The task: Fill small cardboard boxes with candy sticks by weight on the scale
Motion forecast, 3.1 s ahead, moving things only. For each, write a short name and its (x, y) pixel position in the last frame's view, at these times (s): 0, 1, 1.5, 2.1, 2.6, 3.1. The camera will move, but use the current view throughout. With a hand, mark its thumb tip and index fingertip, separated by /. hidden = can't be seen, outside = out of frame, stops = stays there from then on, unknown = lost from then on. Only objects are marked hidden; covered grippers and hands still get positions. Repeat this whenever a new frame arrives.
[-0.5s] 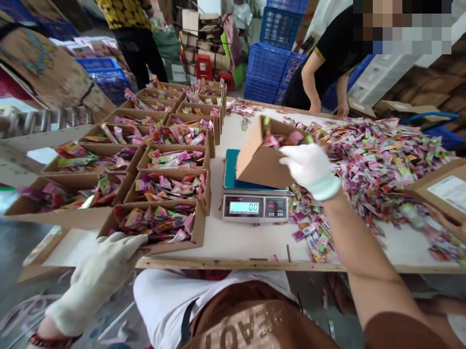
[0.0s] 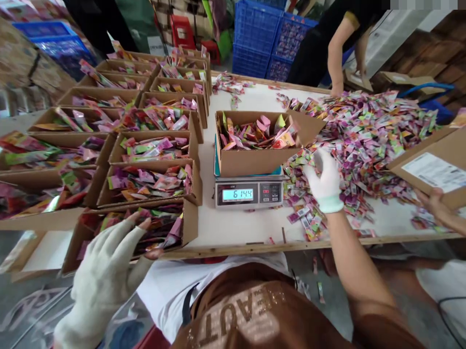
small cardboard box of candy sticks: (131, 236) (145, 235) stops
few candy sticks: hidden hidden hidden (259, 131) (282, 97) hidden
right hand: (305, 169)/(319, 150) (301, 204)/(306, 199) (302, 214)/(306, 204) (266, 138)/(257, 132) (294, 100)/(285, 105) (344, 109)/(343, 99)

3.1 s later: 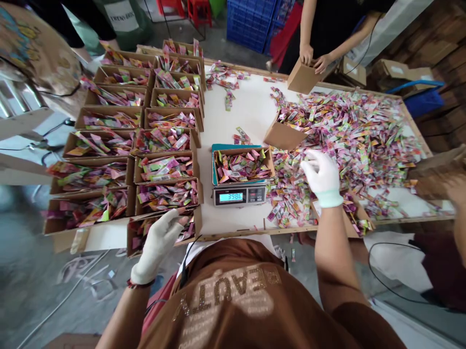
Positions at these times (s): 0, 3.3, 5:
small cardboard box of candy sticks: (164, 231) (91, 197) (87, 183)
small cardboard box of candy sticks: (242, 166) (176, 227) hidden
small cardboard box of candy sticks: (351, 215) (351, 215) (238, 168)
left hand: (188, 218)/(186, 213) (66, 207)/(73, 202) unknown
right hand: (302, 163)/(305, 152) (183, 210)/(184, 207) (251, 186)/(246, 188)

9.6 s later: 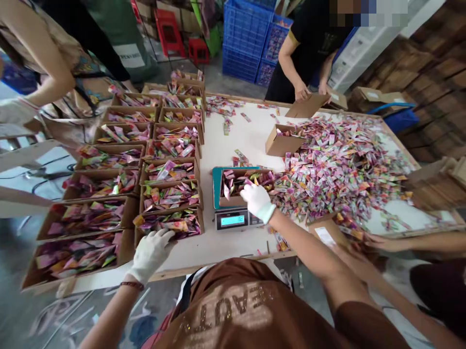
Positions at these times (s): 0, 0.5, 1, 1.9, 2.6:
bunch of candy sticks: hidden hidden hidden (265, 176) (332, 171)
left hand: (175, 240)/(175, 236) (182, 239)/(178, 231) (219, 204)/(219, 196) (191, 235)/(189, 225) (200, 222)/(198, 209)

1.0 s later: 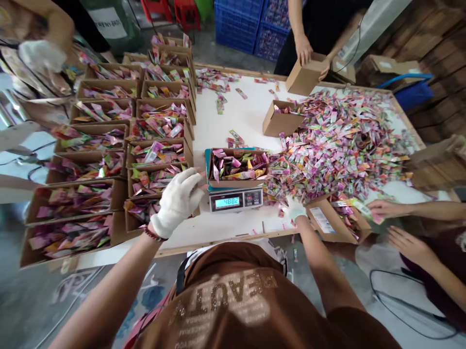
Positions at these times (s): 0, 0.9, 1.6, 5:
small cardboard box of candy sticks: (239, 167) (239, 167) (239, 167) (71, 203)
bunch of candy sticks: hidden (256, 155) (329, 149) hidden
left hand: (206, 186)/(206, 177) (180, 217)/(178, 207) (187, 204)/(185, 191) (61, 204)/(93, 204)
right hand: (279, 191)/(281, 183) (262, 149)/(258, 145) (336, 150)/(340, 159) unknown

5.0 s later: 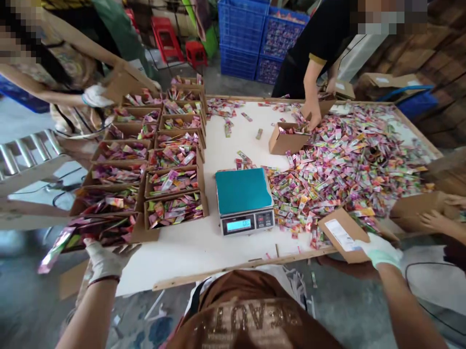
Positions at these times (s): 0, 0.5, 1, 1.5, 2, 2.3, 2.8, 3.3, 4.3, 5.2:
small cardboard box of candy sticks: hidden (257, 182) (248, 183) (248, 183) (245, 187) (242, 188) (251, 191) (251, 191) (250, 185) (197, 278)
small cardboard box of candy sticks: (290, 139) (290, 139) (290, 139) (290, 139) (290, 139) (290, 139) (290, 139) (290, 139) (290, 139) (282, 147)
left hand: (90, 234)/(116, 232) (155, 242)/(165, 243) (200, 252)/(199, 245) (213, 248)/(210, 242) (235, 205)/(234, 194) (230, 208)/(227, 194) (207, 176)/(209, 169) (253, 170)/(256, 170) (246, 198)/(248, 193) (212, 299)/(214, 298)

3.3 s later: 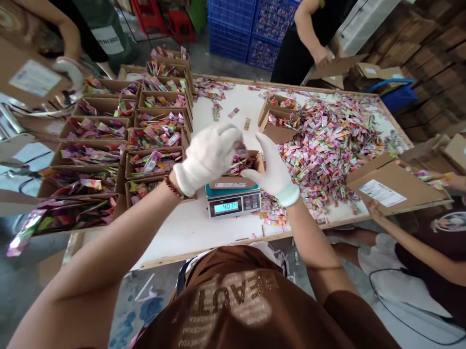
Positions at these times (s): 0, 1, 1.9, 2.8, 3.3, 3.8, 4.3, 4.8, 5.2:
small cardboard box of candy sticks: (237, 172) (234, 163) (179, 252) (62, 279) (72, 245) (69, 253) (69, 253) (69, 253) (70, 250)
small cardboard box of candy sticks: (280, 127) (280, 127) (269, 133) (229, 168) stops
left hand: (235, 145)/(239, 145) (229, 176)/(232, 172) (195, 270)/(197, 270) (92, 288)/(107, 274) (99, 250)/(103, 245) (177, 211)/(176, 216) (180, 227)/(183, 230) (136, 248)/(142, 245) (112, 237)/(134, 233)
right hand: (247, 165)/(249, 142) (280, 164)/(278, 166) (270, 136)/(275, 137) (251, 175)/(249, 167) unknown

